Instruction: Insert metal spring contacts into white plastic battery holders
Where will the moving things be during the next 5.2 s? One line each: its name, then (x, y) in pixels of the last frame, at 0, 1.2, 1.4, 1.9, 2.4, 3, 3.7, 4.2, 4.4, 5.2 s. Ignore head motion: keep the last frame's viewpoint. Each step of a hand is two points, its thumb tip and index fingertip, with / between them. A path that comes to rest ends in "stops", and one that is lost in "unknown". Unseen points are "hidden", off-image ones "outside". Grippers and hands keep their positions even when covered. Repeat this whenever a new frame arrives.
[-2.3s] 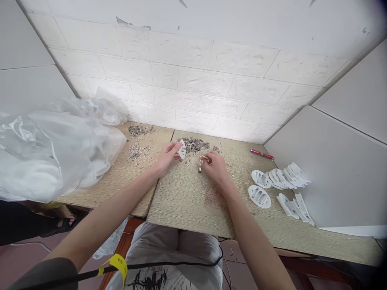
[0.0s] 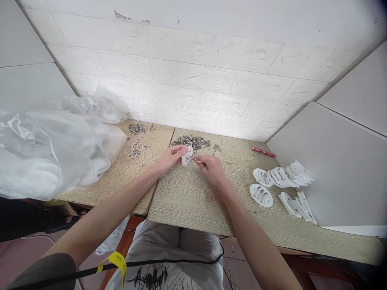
right hand: (197, 160)/(190, 158) (195, 159)/(189, 160) (195, 159)/(189, 159) (197, 162)/(190, 161) (197, 162)/(191, 163) (194, 157)/(189, 159) (195, 159)/(190, 160) (196, 161)/(189, 161) (196, 162)/(190, 163) (197, 159)/(197, 164)

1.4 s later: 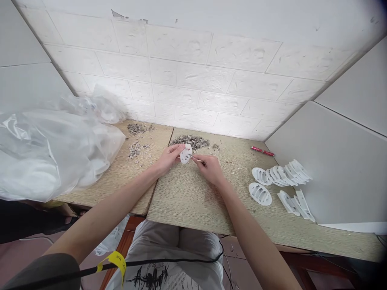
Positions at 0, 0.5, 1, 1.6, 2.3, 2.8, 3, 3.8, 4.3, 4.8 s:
round white plastic battery holder: (186, 153) (188, 156) (189, 157) (185, 152) (186, 153) (187, 157) (188, 158) (188, 153) (190, 156) (192, 158)
left hand: (186, 145)/(189, 150) (190, 150)/(191, 153) (192, 151)/(193, 153) (183, 142)/(187, 150) (185, 144)/(190, 151) (189, 148)/(192, 154) (192, 151)/(193, 156) (189, 148)/(190, 145) (190, 155)/(191, 145) (186, 145)/(190, 142)
right hand: (194, 159)/(188, 159) (196, 161)/(190, 161) (196, 161)/(190, 163) (193, 157)/(188, 158) (194, 159)/(189, 159) (195, 161)/(188, 160) (195, 161)/(189, 163) (196, 158)/(196, 163) (197, 155)/(194, 158) (196, 154)/(196, 155)

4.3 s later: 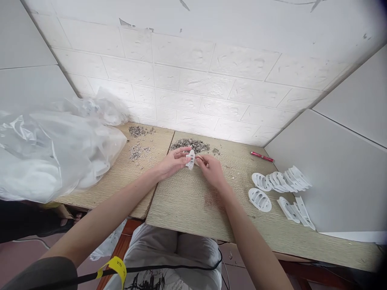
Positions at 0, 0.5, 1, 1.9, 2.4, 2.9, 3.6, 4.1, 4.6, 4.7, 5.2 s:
round white plastic battery holder: (191, 160) (193, 162) (192, 163) (192, 164) (191, 169) (189, 170) (171, 199) (170, 205) (179, 204) (193, 191) (188, 164)
thin wooden stick: hidden (206, 158) (204, 159) (205, 157) (203, 161) (201, 162) (215, 158) (214, 159) (213, 160) stops
metal tweezers: (200, 160) hidden hidden hidden hidden hidden (200, 171) stops
left hand: (191, 159)/(192, 149) (187, 149)/(191, 146) (193, 158)/(190, 151) (192, 159)/(190, 152) (191, 163)/(190, 161) (187, 165)/(189, 163) (175, 194)/(179, 201) (173, 195)/(175, 203) (185, 197)/(191, 202) (198, 185)/(201, 185) (192, 159)/(191, 155)
right hand: (197, 159)/(194, 162) (197, 158)/(197, 159) (196, 159)/(195, 162) (195, 158)/(195, 161) (193, 161)/(194, 163) (190, 162)/(192, 166) (208, 155)/(215, 164) (206, 155)/(212, 164) (205, 156)/(210, 164) (205, 156)/(209, 164) (203, 155)/(205, 164)

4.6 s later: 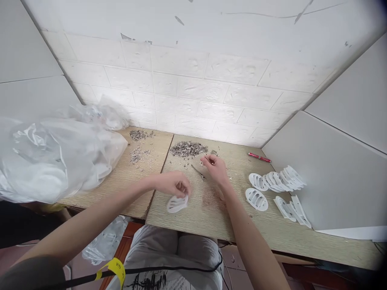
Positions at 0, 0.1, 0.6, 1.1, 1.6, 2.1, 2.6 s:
round white plastic battery holder: (177, 203) (190, 191) (185, 165) (186, 163) (187, 163) (190, 164) (213, 165)
thin wooden stick: (210, 161) (211, 160) (208, 161) (199, 161) (200, 162) (201, 160) hidden
left hand: (184, 197)/(189, 201) (195, 184)/(198, 184) (189, 161)/(188, 157) (184, 158)/(184, 158) (187, 154)/(187, 155) (189, 158)/(188, 157) (189, 154)/(190, 156)
right hand: (202, 157)/(207, 165) (202, 157)/(207, 165) (200, 157)/(203, 165) (192, 160)/(191, 160) (194, 158)/(198, 166) (193, 160)/(195, 155) (206, 169)/(212, 165)

